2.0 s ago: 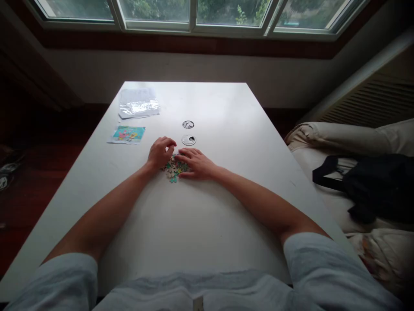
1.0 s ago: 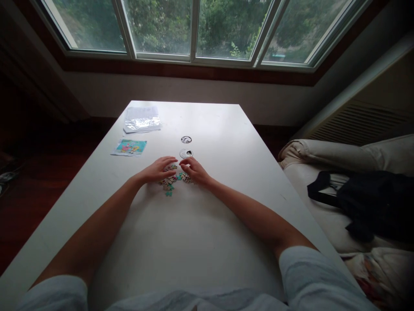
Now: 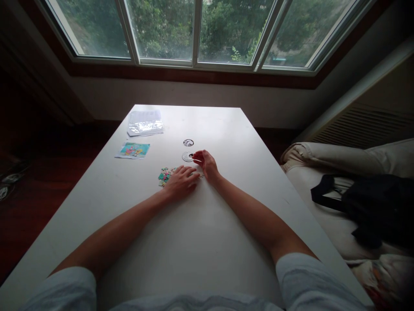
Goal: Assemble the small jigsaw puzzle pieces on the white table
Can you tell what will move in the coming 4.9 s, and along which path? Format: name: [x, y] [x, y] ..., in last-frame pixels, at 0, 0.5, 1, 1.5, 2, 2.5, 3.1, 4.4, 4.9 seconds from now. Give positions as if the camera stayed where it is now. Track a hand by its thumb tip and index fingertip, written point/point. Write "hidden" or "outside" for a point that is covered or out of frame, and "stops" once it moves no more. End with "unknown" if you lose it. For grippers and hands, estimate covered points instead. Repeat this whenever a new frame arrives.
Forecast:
left hand: [196, 183]/[200, 177] [194, 181]/[194, 181] [189, 179]/[186, 166] [185, 173]/[184, 167] [196, 188]/[201, 174] [192, 182]/[196, 173] [198, 193]/[200, 177] [190, 179]/[192, 176] [185, 174]/[186, 175]
right hand: [205, 150]/[198, 154] [204, 152]/[195, 155] [189, 161]/[184, 159] [191, 162]/[186, 159] [202, 154]/[194, 155] [205, 153]/[198, 156] [203, 153]/[197, 156] [201, 154]/[195, 158] [200, 154]/[195, 158]

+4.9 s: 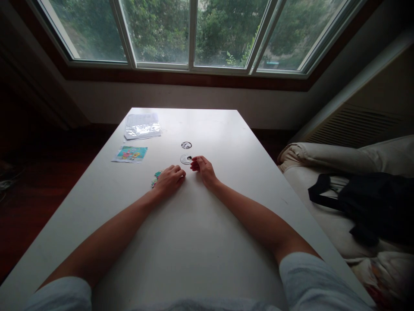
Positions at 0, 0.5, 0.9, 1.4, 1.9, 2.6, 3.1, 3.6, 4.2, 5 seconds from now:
left hand: [184, 177]/[185, 178] [183, 174]/[183, 176] [177, 169]/[177, 169] [175, 169]/[175, 170] [175, 166]/[176, 167] [175, 168]/[176, 167] [173, 169]/[176, 166] [172, 172]/[176, 167] [174, 169]/[176, 169] [184, 180]/[184, 175]

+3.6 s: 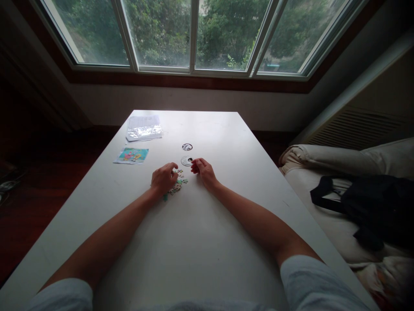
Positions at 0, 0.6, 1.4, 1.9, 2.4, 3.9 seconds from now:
left hand: [173, 173]/[177, 168] [175, 171]/[177, 171] [185, 181]/[185, 176] [181, 173]/[181, 175] [174, 179]/[171, 167] [175, 187]/[176, 174]
right hand: [198, 159]/[193, 164] [197, 160]/[193, 164] [197, 160]/[192, 164] [197, 160]/[193, 164] [189, 166]/[186, 166] [188, 174]/[184, 169]

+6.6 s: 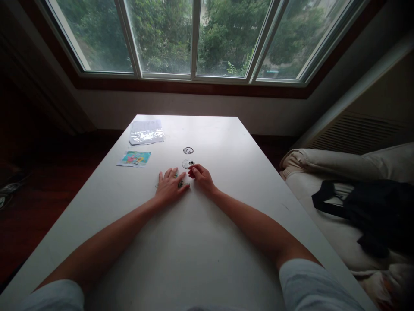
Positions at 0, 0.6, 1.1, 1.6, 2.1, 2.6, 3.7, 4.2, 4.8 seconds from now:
pile of small colorful jigsaw pieces: [172, 183] [172, 181] [171, 181] [170, 181] [168, 179] [167, 178] [165, 161] stops
left hand: [187, 185]/[186, 174] [183, 188]/[185, 177] [181, 184]/[184, 181] [180, 182]/[185, 177] [177, 180]/[178, 174] [179, 183]/[179, 172] [173, 160]/[174, 156] [169, 157]/[170, 158] [175, 164]/[173, 156]

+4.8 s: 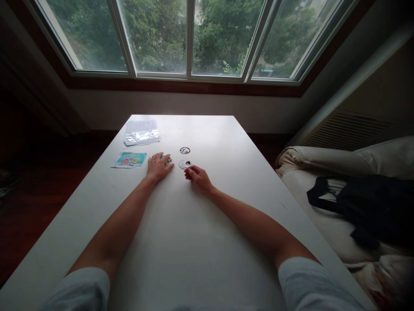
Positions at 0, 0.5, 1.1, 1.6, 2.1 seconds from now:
left hand: [172, 164]/[169, 156] [171, 164]/[171, 155] [172, 165]/[174, 163] [171, 164]/[169, 157] [184, 171]/[186, 167]

